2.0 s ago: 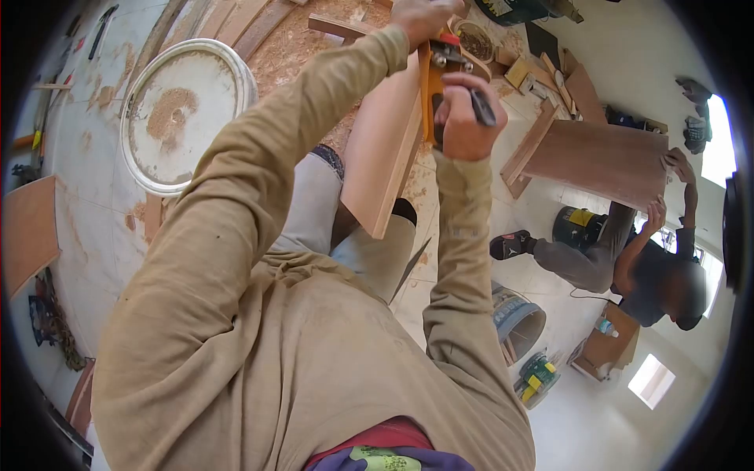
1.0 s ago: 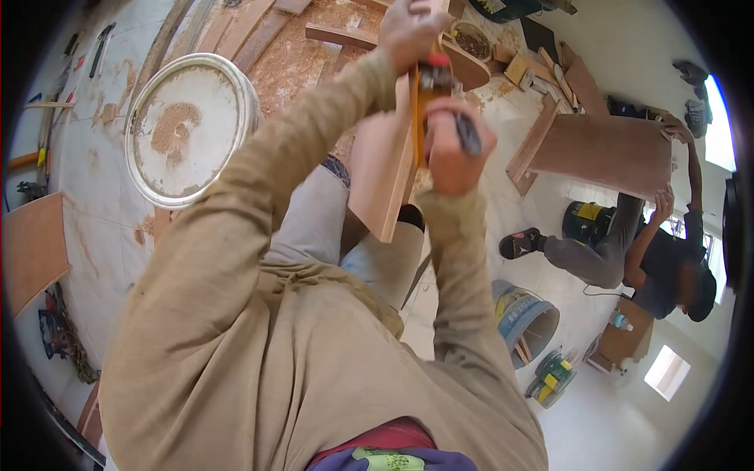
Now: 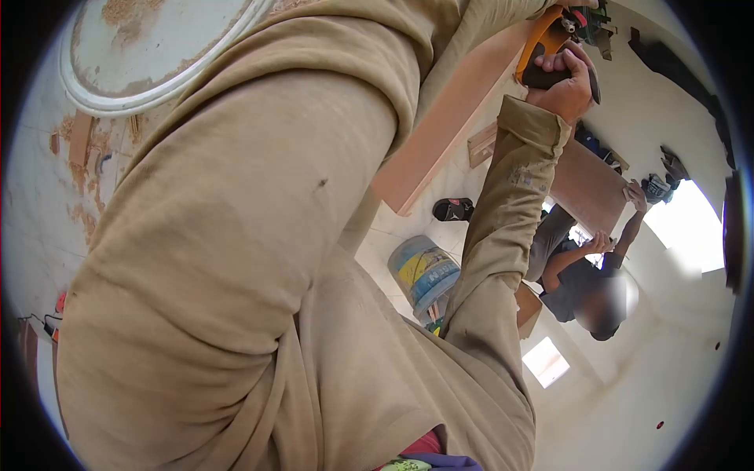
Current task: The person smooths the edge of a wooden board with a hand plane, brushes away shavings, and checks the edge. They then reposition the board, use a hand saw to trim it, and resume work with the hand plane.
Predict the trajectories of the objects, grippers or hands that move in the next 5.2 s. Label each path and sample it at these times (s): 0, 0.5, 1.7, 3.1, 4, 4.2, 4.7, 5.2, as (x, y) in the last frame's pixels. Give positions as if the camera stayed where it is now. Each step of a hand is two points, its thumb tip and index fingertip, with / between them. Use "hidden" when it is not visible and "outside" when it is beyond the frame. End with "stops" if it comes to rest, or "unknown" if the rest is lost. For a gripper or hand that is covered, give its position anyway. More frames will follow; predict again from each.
orange hand plane: (556, 38) (466, 175) (448, 205) (438, 216) (524, 51) (436, 218) (526, 68) (538, 28)
left hand: (595, 9)/outside (531, 93)/(524, 54) (513, 131)/(502, 76) (499, 140)/(503, 98) (573, 20)/outside (485, 149)/(485, 83) (573, 32)/outside (586, 6)/outside
right hand: (568, 58)/(565, 47) (458, 216)/(458, 207) (425, 258)/(426, 253) (423, 267)/(422, 259) (548, 87)/(537, 78) (417, 269)/(416, 266) (536, 106)/(530, 96) (560, 52)/(551, 45)

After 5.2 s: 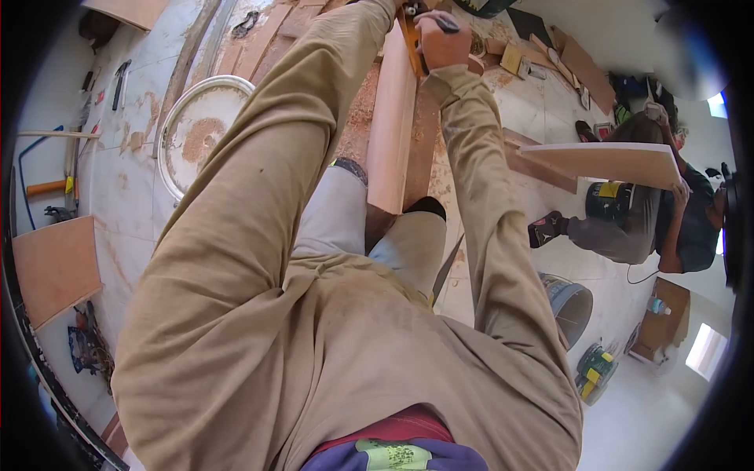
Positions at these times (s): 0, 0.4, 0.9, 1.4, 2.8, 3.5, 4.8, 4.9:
orange hand plane: (415, 26) (406, 215) (423, 80) (434, 89) (425, 76) outside (479, 3) (485, 74)
left hand: outside (411, 157)/(388, 120) (419, 17)/(395, 3) (437, 25)/(417, 7) (432, 19)/(405, 8) outside outside (403, 3)/outside
right hand: (423, 26)/(417, 29) (410, 271)/(407, 269) (429, 93)/(420, 91) (443, 101)/(433, 98) (433, 96)/(425, 93) outside (500, 9)/(499, 7) (508, 80)/(505, 77)

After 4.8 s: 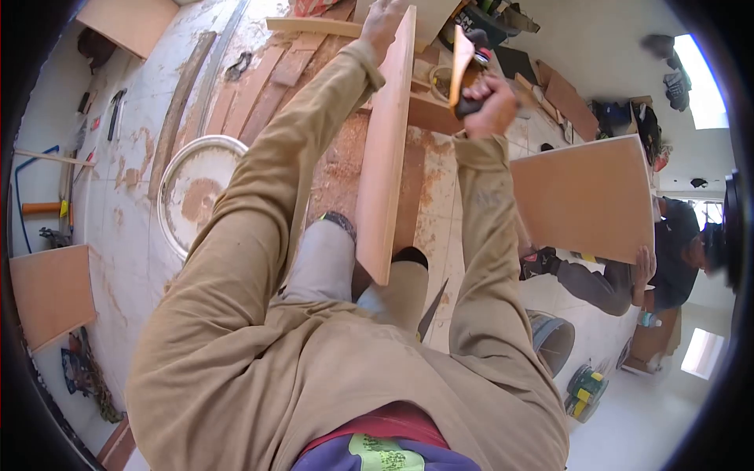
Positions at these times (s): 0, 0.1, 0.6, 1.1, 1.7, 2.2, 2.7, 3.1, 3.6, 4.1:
orange hand plane: (468, 71) (471, 144) (397, 310) (397, 273) (388, 316) (398, 247) (413, 201) (402, 271) (394, 316) (391, 303)
left hand: (400, 3)/outside (393, 81)/(380, 64) (371, 242)/(386, 210) (399, 215)/(394, 181) (387, 254)/(376, 216) (393, 180)/(378, 146) (407, 137)/(388, 110) (402, 222)/(389, 186) (394, 256)/(382, 222) (391, 238)/(378, 201)
right hand: (488, 77)/(487, 74) (491, 153)/(488, 148) (406, 346)/(401, 339) (397, 326)/(391, 323) (392, 348)/(386, 346) (402, 304)/(396, 303) (425, 249)/(417, 246) (410, 311)/(407, 309) (404, 351)/(399, 348) (397, 340)/(393, 338)

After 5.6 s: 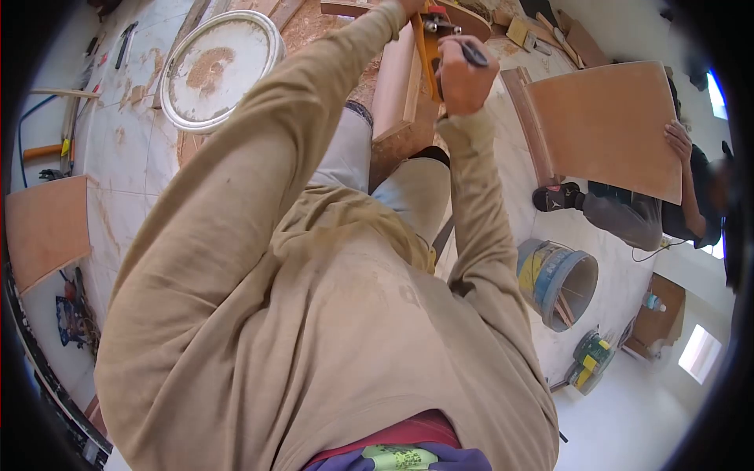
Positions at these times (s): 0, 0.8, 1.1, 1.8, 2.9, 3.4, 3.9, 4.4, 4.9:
orange hand plane: (434, 38) (512, 45) (489, 230) (439, 237) stops
long wooden board: (401, 53) (401, 53) (426, 79) (425, 50) (425, 17) hidden outside (316, 3) (411, 28)
left hand: outside outside (428, 96)/(426, 66) (423, 103)/(414, 56) (380, 128)/(391, 130) unknown
right hand: (452, 45)/(444, 46) (526, 68)/(526, 64) (472, 234)/(475, 234) (406, 252)/(406, 247) (421, 108)/(439, 99) unknown

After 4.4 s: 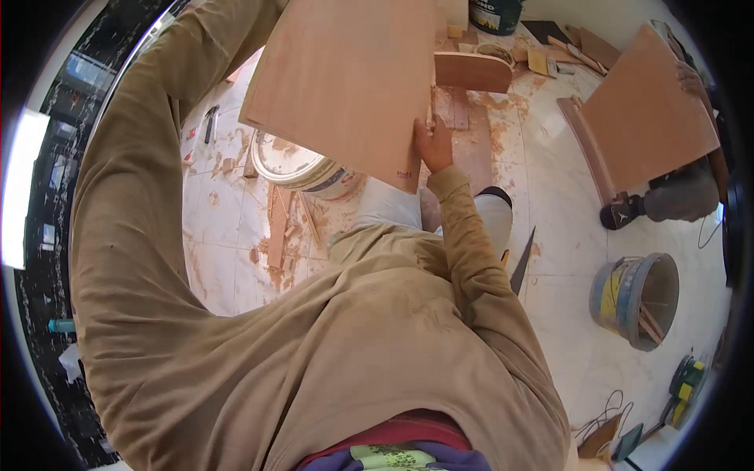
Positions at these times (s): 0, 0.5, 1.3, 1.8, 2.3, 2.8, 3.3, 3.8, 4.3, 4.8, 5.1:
orange hand plane: (505, 257) (505, 257) (505, 257) (497, 284) (494, 253) (479, 165) (435, 156) (432, 134) (433, 149) (440, 151) (440, 114)
long wooden board: (351, 71) (423, 80) (434, 110) (433, 110) (434, 73) (435, 97) (432, 82) stops
left hand: outside (420, 29)/(417, 31) (465, 147)/(443, 110) (448, 141)/(441, 110) (450, 154)/(430, 110) (425, 79)/(428, 77) (452, 115)/(437, 96) (442, 97)/(432, 82) (444, 99)/(428, 87) (445, 112)/(428, 94) (444, 75)/(431, 66)
right hand: (414, 121)/(429, 116) (426, 177)/(439, 145) (431, 191)/(433, 172) (482, 312)/(493, 302) (479, 296)/(485, 290) (507, 212)/(502, 204) (455, 202)/(452, 196) (464, 159)/(458, 157) (469, 192)/(462, 188) (471, 199)/(465, 196) (469, 145)/(463, 143)

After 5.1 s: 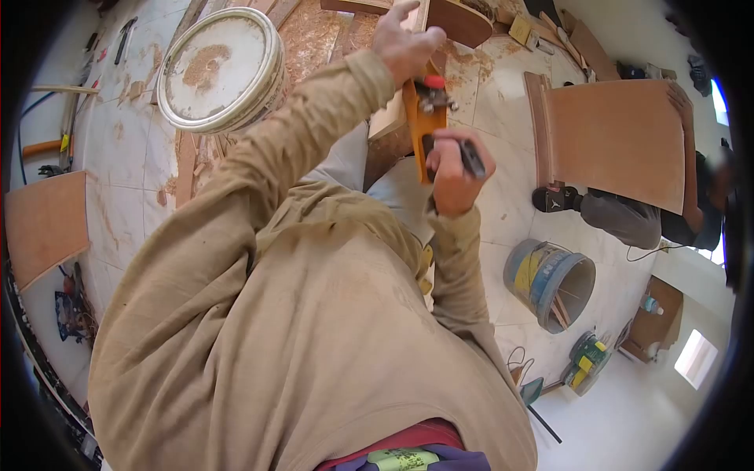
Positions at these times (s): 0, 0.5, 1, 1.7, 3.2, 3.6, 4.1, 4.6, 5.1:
orange hand plane: (430, 108) (540, 75) (418, 94) (431, 137) (416, 46) (420, 84) (426, 135) (423, 148) (427, 119)
left hand: (434, 33)/(418, 13) outside (402, 19)/(403, 8) (434, 69)/(415, 37) (435, 5)/outside (423, 56)/(399, 26) (433, 84)/(402, 47) (432, 83)/(405, 45) (427, 69)/(401, 33)
right hand: (445, 141)/(438, 138) (411, 75)/(416, 67) (375, 144)/(390, 121) (419, 182)/(415, 169) (438, 92)/(431, 90) (421, 176)/(416, 170) (432, 203)/(427, 198) (428, 199)/(421, 195) (430, 179)/(424, 175)

